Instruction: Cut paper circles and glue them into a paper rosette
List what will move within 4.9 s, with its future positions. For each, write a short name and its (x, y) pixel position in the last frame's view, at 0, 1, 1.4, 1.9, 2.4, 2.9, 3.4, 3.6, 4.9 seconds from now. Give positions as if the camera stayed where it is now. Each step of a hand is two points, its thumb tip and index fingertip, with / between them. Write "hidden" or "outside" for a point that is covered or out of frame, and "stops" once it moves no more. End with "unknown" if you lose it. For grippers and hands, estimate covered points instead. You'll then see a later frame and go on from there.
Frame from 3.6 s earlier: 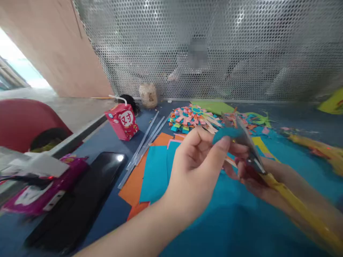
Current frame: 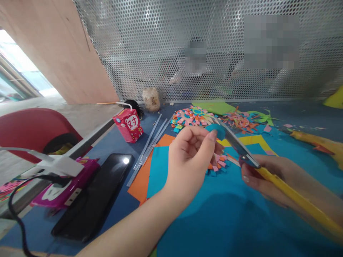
small blue paper circle: (215, 131) (217, 133) (217, 133) (213, 131) (208, 130) (209, 130) (220, 136) stops
left hand: (218, 131)/(214, 142) (216, 131)/(214, 142) (216, 130)/(215, 141) (212, 129)/(211, 139) (207, 126)/(204, 142) (207, 127)/(206, 141) (219, 134)/(216, 146) (222, 136)/(217, 150) (221, 134)/(217, 147)
right hand: (237, 181)/(254, 184) (235, 175)/(250, 182) (237, 178)/(251, 183) (236, 183)/(251, 184) (235, 178)/(247, 182) (233, 179)/(239, 180) (236, 178)/(243, 181) (236, 177)/(242, 179) (238, 176)/(250, 181)

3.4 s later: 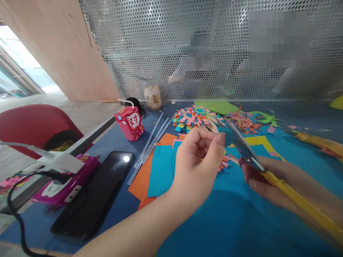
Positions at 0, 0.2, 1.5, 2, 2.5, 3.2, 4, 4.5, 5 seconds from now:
left hand: (225, 134)/(221, 146) (228, 135)/(222, 150) (227, 134)/(222, 146) (224, 131)/(223, 142) (220, 129)/(220, 141) (223, 129)/(221, 142) (219, 127)/(218, 140) (222, 128)/(220, 140) (222, 128)/(221, 139)

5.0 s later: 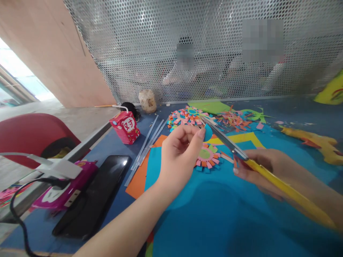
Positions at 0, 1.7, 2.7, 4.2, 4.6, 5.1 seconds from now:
left hand: (205, 128)/(205, 138) (208, 131)/(207, 137) (206, 130)/(199, 130) (207, 132)/(200, 134) stops
right hand: (229, 174)/(243, 175) (227, 169)/(237, 172) (221, 165)/(242, 172) (225, 171)/(233, 174) (228, 170)/(235, 175) (226, 171)/(234, 175)

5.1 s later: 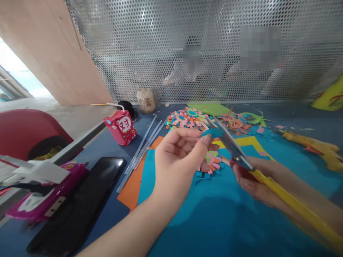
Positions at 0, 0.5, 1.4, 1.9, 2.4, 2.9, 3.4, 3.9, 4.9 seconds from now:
left hand: (211, 135)/(203, 139) (209, 134)/(201, 138) (209, 133)/(199, 136) (211, 135)/(201, 138) (213, 137)/(205, 141) (211, 135)/(204, 139) (207, 133)/(202, 137) (204, 130)/(201, 137) (205, 130)/(200, 137)
right hand: (229, 179)/(237, 182) (231, 181)/(238, 183) (230, 179)/(239, 183) (228, 180)/(238, 184) (230, 177)/(242, 183) (232, 180)/(245, 187) (232, 181)/(249, 187) stops

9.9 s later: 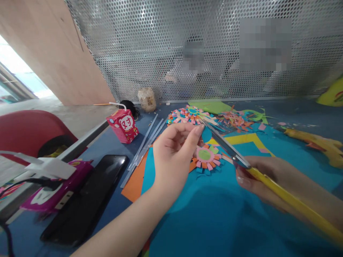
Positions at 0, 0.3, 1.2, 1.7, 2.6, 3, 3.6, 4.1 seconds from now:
yellow and red handled scissors: (245, 164) (246, 165) (244, 166) (253, 153) (279, 147) (277, 149) (280, 146) (264, 152)
small blue paper circle: (206, 133) (204, 134) (202, 135) (215, 141) (241, 163) (242, 164) (241, 158) (233, 161)
left hand: (202, 125)/(200, 134) (202, 125)/(200, 133) (201, 124)/(198, 131) (214, 135)/(209, 135) (236, 154)/(235, 170) (242, 158)/(236, 169) (238, 161)/(235, 158) (232, 150)/(227, 154)
right hand: (229, 179)/(247, 186) (230, 179)/(247, 187) (227, 181)/(247, 188) (230, 165)/(245, 180) (239, 163)/(245, 165) (238, 166)/(249, 169) (239, 163)/(242, 164) (234, 166)/(246, 172)

